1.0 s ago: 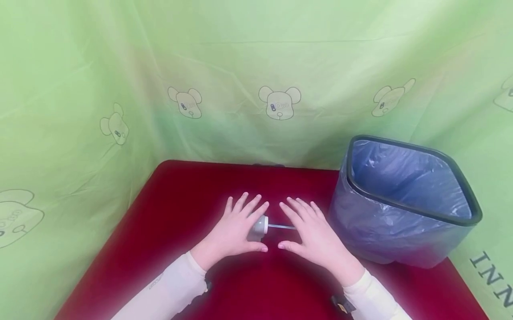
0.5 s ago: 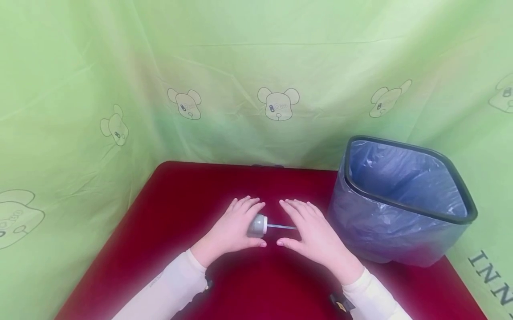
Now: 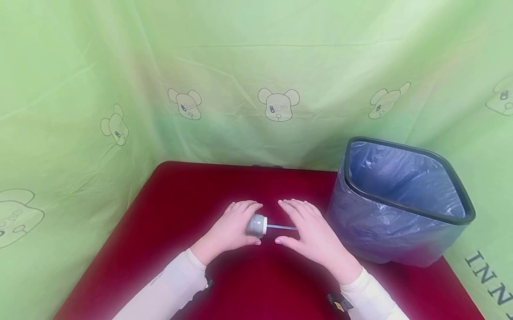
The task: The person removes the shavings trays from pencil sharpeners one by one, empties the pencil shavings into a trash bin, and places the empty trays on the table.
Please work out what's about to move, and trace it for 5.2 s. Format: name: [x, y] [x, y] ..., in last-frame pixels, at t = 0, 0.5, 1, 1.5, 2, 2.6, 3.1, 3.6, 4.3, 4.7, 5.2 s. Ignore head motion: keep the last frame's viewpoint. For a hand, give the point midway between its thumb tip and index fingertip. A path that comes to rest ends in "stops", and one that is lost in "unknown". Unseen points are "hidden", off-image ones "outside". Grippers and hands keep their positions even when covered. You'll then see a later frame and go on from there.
light blue pencil sharpener with pencil: [256, 226] [256, 226] [255, 226] [254, 226] [254, 225] [250, 224] [248, 225] [248, 224] [244, 221] stops
left hand: [266, 225] [261, 225] [260, 228] [260, 227] [260, 227] [256, 226] [254, 226] [253, 226] [250, 224] stops

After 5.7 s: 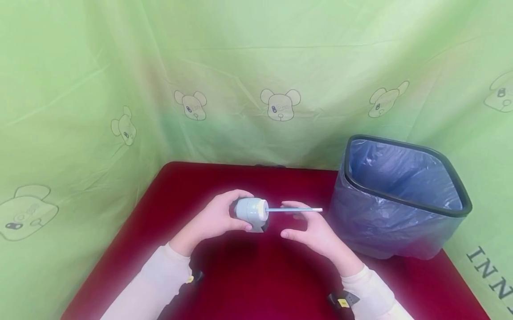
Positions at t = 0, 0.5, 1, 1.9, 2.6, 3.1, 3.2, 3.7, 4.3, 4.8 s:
light blue pencil sharpener with pencil: [252, 212] [254, 209] [257, 209] stops
left hand: [257, 215] [260, 214] [263, 212] [267, 211] stops
right hand: [287, 220] [277, 222] [274, 220] stops

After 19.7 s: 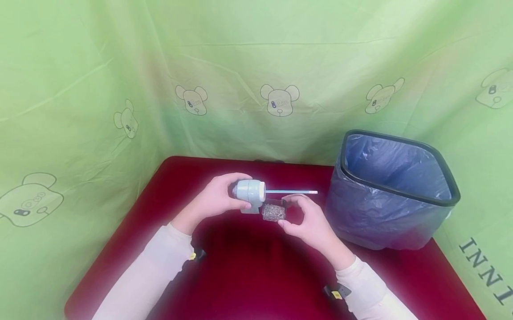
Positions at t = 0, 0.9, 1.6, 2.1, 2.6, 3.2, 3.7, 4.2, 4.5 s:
light blue pencil sharpener with pencil: [249, 192] [249, 190] [247, 190] [248, 192] [249, 193] [250, 197] [251, 199] [251, 202] [250, 204]
left hand: [256, 194] [255, 191] [253, 192] [254, 193] [256, 195] [257, 198] [258, 201] [258, 204] [258, 205]

